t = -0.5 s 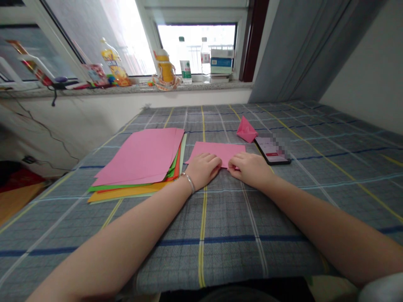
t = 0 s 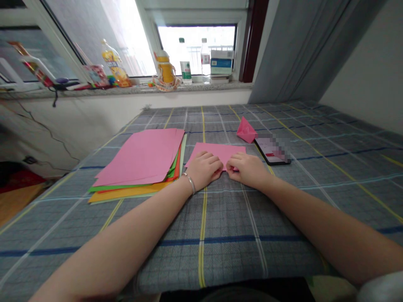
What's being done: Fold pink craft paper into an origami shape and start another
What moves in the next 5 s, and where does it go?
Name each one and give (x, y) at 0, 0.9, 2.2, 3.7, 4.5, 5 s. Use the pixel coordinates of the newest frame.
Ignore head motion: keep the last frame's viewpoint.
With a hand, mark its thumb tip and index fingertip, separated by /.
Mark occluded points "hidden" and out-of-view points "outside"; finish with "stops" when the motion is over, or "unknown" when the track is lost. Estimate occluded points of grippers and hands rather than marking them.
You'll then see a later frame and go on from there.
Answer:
folded pink paper sheet: (220, 154) (222, 157) (229, 163) (219, 158) (218, 156) (228, 164)
left hand: (221, 169)/(219, 169) (206, 167)/(205, 169) (206, 167)/(202, 156) (198, 151)/(193, 139) (207, 157)/(210, 151) (215, 163)/(225, 155)
right hand: (230, 168)/(230, 171) (243, 167)/(244, 168) (248, 164)/(256, 158) (243, 158)/(236, 156) (234, 164)/(232, 165) (237, 157)/(235, 159)

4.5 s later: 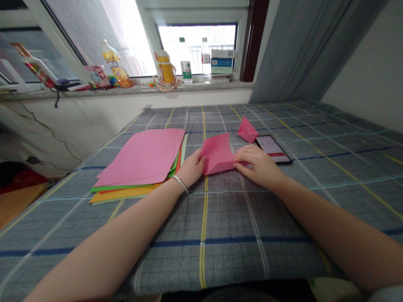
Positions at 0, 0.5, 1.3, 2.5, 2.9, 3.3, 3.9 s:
folded pink paper sheet: (219, 156) (229, 164) (232, 163) (231, 168) (229, 165) (231, 166) (226, 166)
left hand: (208, 157)/(211, 151) (216, 164)/(226, 155) (217, 156)/(224, 161) (218, 158)/(219, 163) (209, 152)/(215, 150) unknown
right hand: (235, 164)/(233, 165) (238, 157)/(236, 160) (240, 154)/(240, 155) (234, 157)/(233, 153) (240, 152)/(240, 151) (239, 150)/(241, 152) (239, 154)/(237, 149)

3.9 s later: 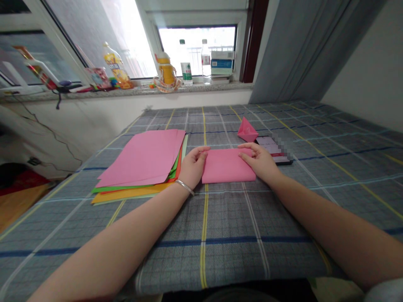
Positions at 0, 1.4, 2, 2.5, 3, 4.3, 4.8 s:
left hand: (207, 153)/(210, 150) (208, 159)/(209, 160) (208, 161)/(209, 162) (212, 161)/(218, 164) (210, 162)/(217, 164) (220, 167)/(211, 170) (226, 170)/(225, 162)
right hand: (239, 154)/(237, 149) (241, 158)/(238, 157) (241, 160)/(238, 159) (239, 160)/(236, 159) (235, 160)/(239, 166) (225, 172)/(233, 163) (226, 171)/(233, 161)

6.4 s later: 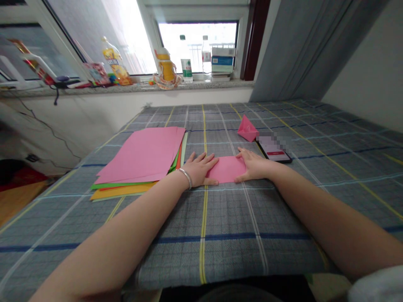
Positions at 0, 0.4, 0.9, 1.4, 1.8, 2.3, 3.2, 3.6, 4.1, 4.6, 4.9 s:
folded pink paper sheet: (227, 169) (227, 169) (227, 169) (228, 169) (227, 166) (227, 164) (227, 159) (227, 157) (226, 156) (226, 157) (227, 161)
left hand: (220, 183)/(219, 159) (211, 185)/(210, 158) (208, 186)/(209, 159) (225, 185)/(227, 165) (226, 182)/(227, 179) (227, 177)/(225, 175) (223, 164)/(221, 165) (220, 160)/(220, 162) (212, 154)/(211, 156) (220, 159)/(220, 160) (223, 164)/(223, 165)
right hand: (235, 183)/(237, 157) (242, 184)/(241, 159) (243, 184)/(240, 161) (233, 181)/(230, 159) (231, 182)/(231, 178) (232, 174)/(233, 176) (236, 164)/(234, 166) (238, 162)/(236, 164) (241, 159)/(240, 160) (232, 163)/(232, 162) (229, 165)/(229, 167)

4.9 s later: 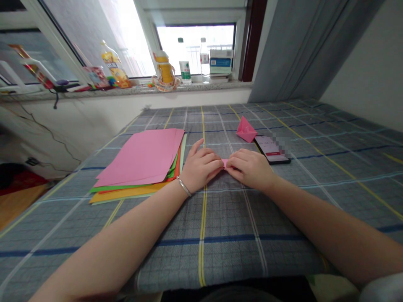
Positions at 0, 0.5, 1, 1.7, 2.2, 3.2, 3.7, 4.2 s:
folded pink paper sheet: (225, 163) (225, 161) (225, 158) (228, 159) (227, 160) (226, 149) (226, 168) (227, 168)
left hand: (222, 166)/(222, 166) (221, 167)/(219, 169) (213, 161)/(211, 163) (210, 163)/(207, 165) (208, 150)/(209, 157) (207, 153)/(208, 152) (209, 183)/(220, 175) (216, 188)/(221, 170)
right hand: (227, 167)/(228, 169) (229, 166)/(229, 170) (239, 160)/(239, 163) (242, 162)/(242, 164) (238, 165)/(238, 167) (250, 144)/(245, 142) (248, 163)/(241, 167) (250, 162)/(237, 155)

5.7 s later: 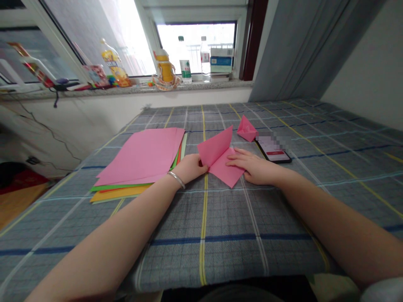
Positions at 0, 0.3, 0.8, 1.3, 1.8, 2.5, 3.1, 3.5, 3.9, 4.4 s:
left hand: (208, 167)/(208, 168) (211, 169)/(212, 165) (212, 164)/(213, 162) (212, 167)/(216, 164) (211, 172)/(212, 170) stops
right hand: (247, 172)/(226, 165) (246, 176)/(223, 164) (241, 178)/(220, 167) (235, 174)/(219, 174) (232, 186)/(224, 178) (230, 164)/(239, 172) (230, 162)/(234, 164) stops

